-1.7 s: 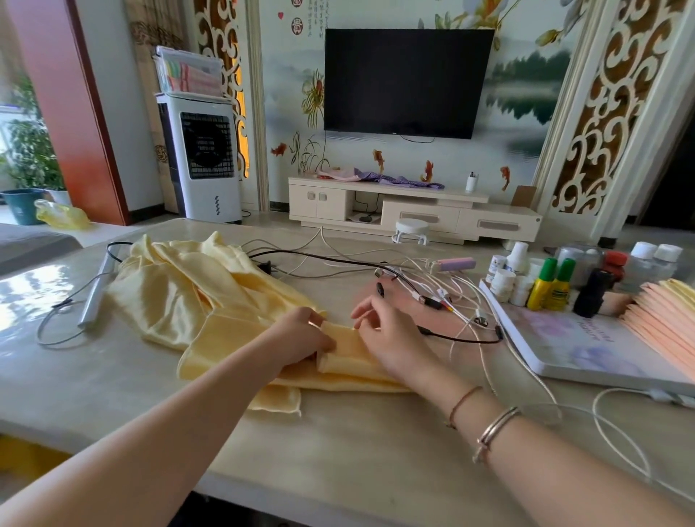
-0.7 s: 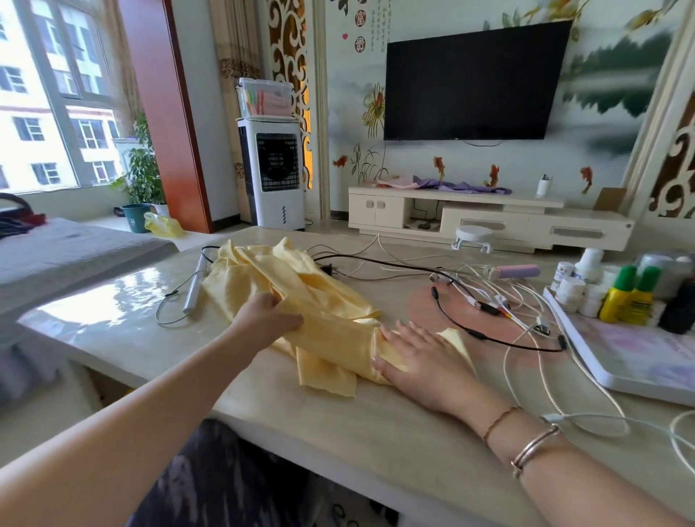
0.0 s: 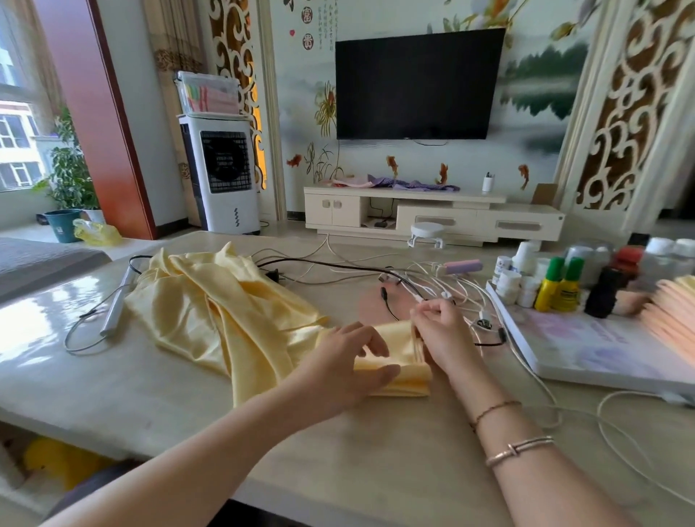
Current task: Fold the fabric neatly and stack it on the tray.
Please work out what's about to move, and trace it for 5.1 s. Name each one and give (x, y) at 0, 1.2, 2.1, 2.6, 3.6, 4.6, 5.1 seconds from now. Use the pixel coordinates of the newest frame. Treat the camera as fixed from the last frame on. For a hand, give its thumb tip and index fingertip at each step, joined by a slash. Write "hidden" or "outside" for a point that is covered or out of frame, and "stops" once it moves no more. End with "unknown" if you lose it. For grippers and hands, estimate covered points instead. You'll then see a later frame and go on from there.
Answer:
yellow satin cloth: (386, 359) (442, 314) outside outside hidden outside outside
yellow satin cloth: (230, 315) (230, 315) hidden hidden (240, 340) (293, 355) (333, 365)
left hand: (399, 365)/(388, 355) (419, 280)/(437, 301) outside (666, 286)/(678, 292) (256, 351)/(257, 328) (349, 295)/(339, 279) (274, 296)/(257, 302)
right hand: (412, 305)/(413, 309) (496, 264)/(475, 281) outside outside/(682, 309) (298, 349)/(310, 320) (395, 274)/(372, 287) (466, 306)/(454, 303)

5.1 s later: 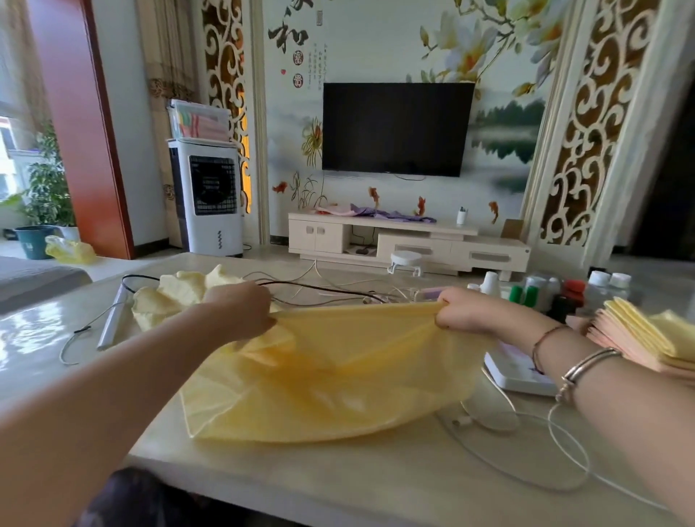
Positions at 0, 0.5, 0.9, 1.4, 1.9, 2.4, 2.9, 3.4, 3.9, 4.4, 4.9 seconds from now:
yellow satin cloth: (331, 369) (332, 184) (324, 226) (302, 323) (311, 348) (291, 376) (291, 340) (293, 336) (293, 326) (283, 334) (286, 346)
left hand: (273, 314)/(256, 319) (265, 169)/(280, 141) (230, 260)/(268, 247) (216, 337)/(222, 323) (218, 323)/(217, 323) (208, 369)/(192, 355) (208, 324)/(208, 309) (211, 315)/(214, 304) (259, 351)/(251, 342) (203, 394)/(238, 357) (208, 353)/(230, 363)
right hand: (441, 325)/(430, 323) (407, 173)/(400, 124) (425, 265)/(395, 232) (399, 325)/(394, 322) (416, 322)/(418, 330) (424, 344)/(425, 353) (395, 312)/(396, 317) (394, 305)/(396, 307) (349, 349)/(351, 332) (380, 352)/(354, 330) (394, 351)/(375, 350)

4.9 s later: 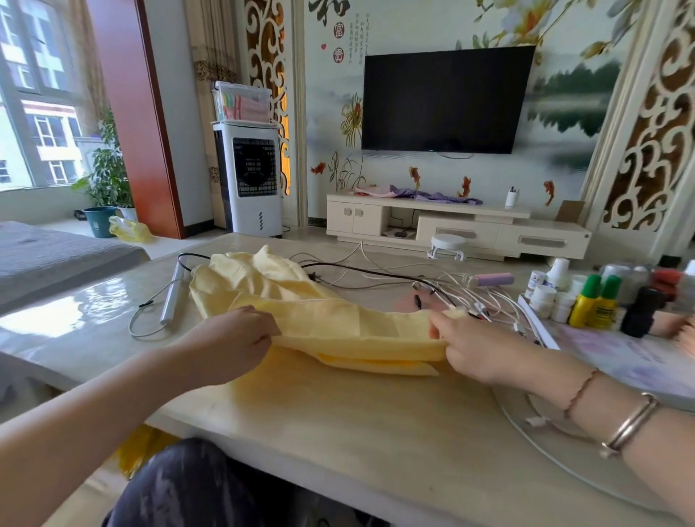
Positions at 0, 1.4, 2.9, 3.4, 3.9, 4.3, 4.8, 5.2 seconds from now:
yellow satin cloth: (347, 331) (331, 348) (313, 347) (309, 350) (292, 346) (295, 348) (357, 345) (373, 348)
left hand: (264, 333)/(284, 343) (378, 336)/(379, 325) (347, 312)/(343, 299) (328, 320)/(327, 304) (234, 314)/(211, 311) (241, 340)/(217, 346) (358, 296)/(343, 280) (365, 327)/(374, 322)
right hand: (455, 341)/(433, 339) (447, 321)/(452, 306) (368, 357)/(360, 330) (385, 357)/(364, 333) (321, 338)/(318, 316) (314, 353)/(313, 324) (382, 305)/(369, 300) (392, 310)/(401, 326)

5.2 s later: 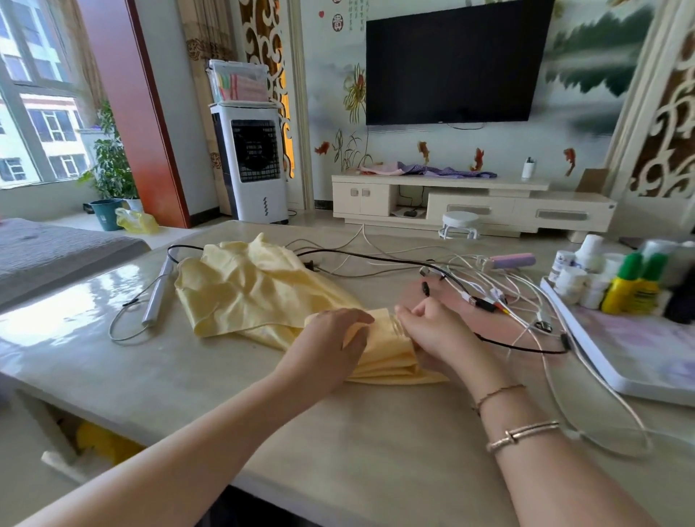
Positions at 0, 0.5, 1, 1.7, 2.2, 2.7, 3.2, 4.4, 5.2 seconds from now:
yellow satin cloth: (375, 346) (419, 285) outside outside outside stops
yellow satin cloth: (277, 338) (277, 338) (277, 338) (277, 338) (277, 338) (277, 338) (343, 349) (468, 370) (408, 329)
left hand: (364, 326)/(374, 319) (413, 304)/(419, 295) outside outside (645, 274)/(646, 278) (355, 322)/(356, 316) (336, 356)/(317, 360) (498, 303)/(501, 280) (384, 240)/(401, 245)
right hand: (395, 304)/(407, 321) (433, 253)/(428, 255) outside outside outside (415, 348)/(411, 314) (381, 341)/(381, 334) (566, 233)/(572, 237) (526, 257)/(493, 259)

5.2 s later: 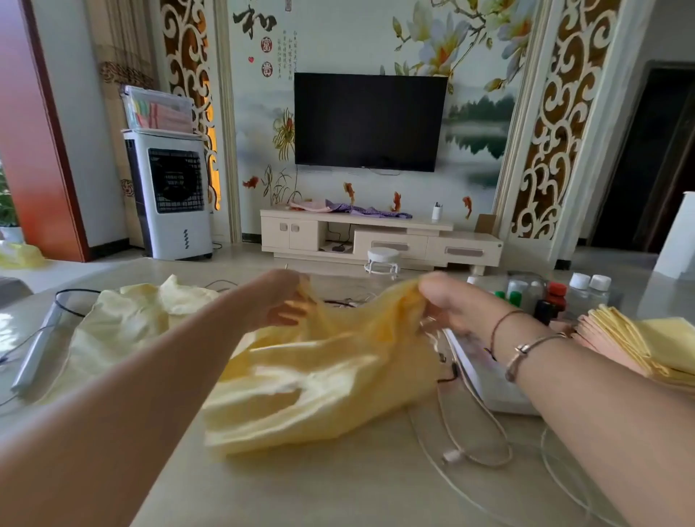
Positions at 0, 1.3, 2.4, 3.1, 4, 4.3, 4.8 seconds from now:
yellow satin cloth: (320, 369) (308, 380) (278, 407) (296, 397) (305, 396) (296, 396) (294, 396)
left hand: (299, 285)/(315, 289) (205, 357)/(178, 381) (179, 365)/(172, 348) (319, 374)/(299, 343) (308, 354)/(306, 343) (266, 482)/(274, 432) (195, 434)/(196, 436)
right hand: (418, 298)/(394, 301) (399, 382)/(401, 383) (353, 341)/(360, 326) (418, 353)/(432, 369) (409, 378)/(408, 355) (395, 440)/(373, 408) (404, 408)/(405, 417)

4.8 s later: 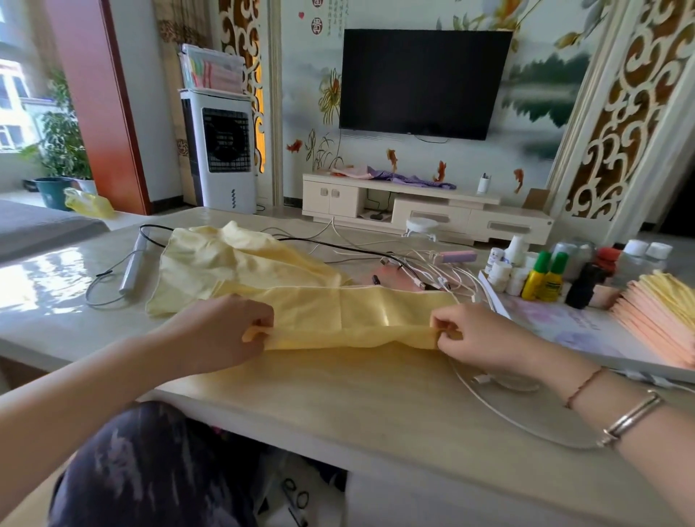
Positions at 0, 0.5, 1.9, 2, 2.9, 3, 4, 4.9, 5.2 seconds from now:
yellow satin cloth: (342, 319) (325, 320) (297, 318) (294, 316) (286, 320) (282, 320) (310, 300) (345, 314) (346, 313)
left hand: (264, 334)/(265, 335) (252, 303)/(243, 305) (392, 326)/(373, 299) (373, 301)/(368, 300) (282, 297)/(285, 286) (263, 289)/(261, 279) (309, 255)/(297, 247) (350, 318)/(358, 300) (359, 325)/(356, 299)
right hand: (441, 337)/(442, 343) (407, 286)/(407, 291) (406, 294)/(389, 272) (390, 297)/(374, 267) (292, 313)/(296, 295) (293, 317)/(298, 291) (297, 320)/(293, 300) (373, 304)/(376, 288) (363, 306)/(382, 310)

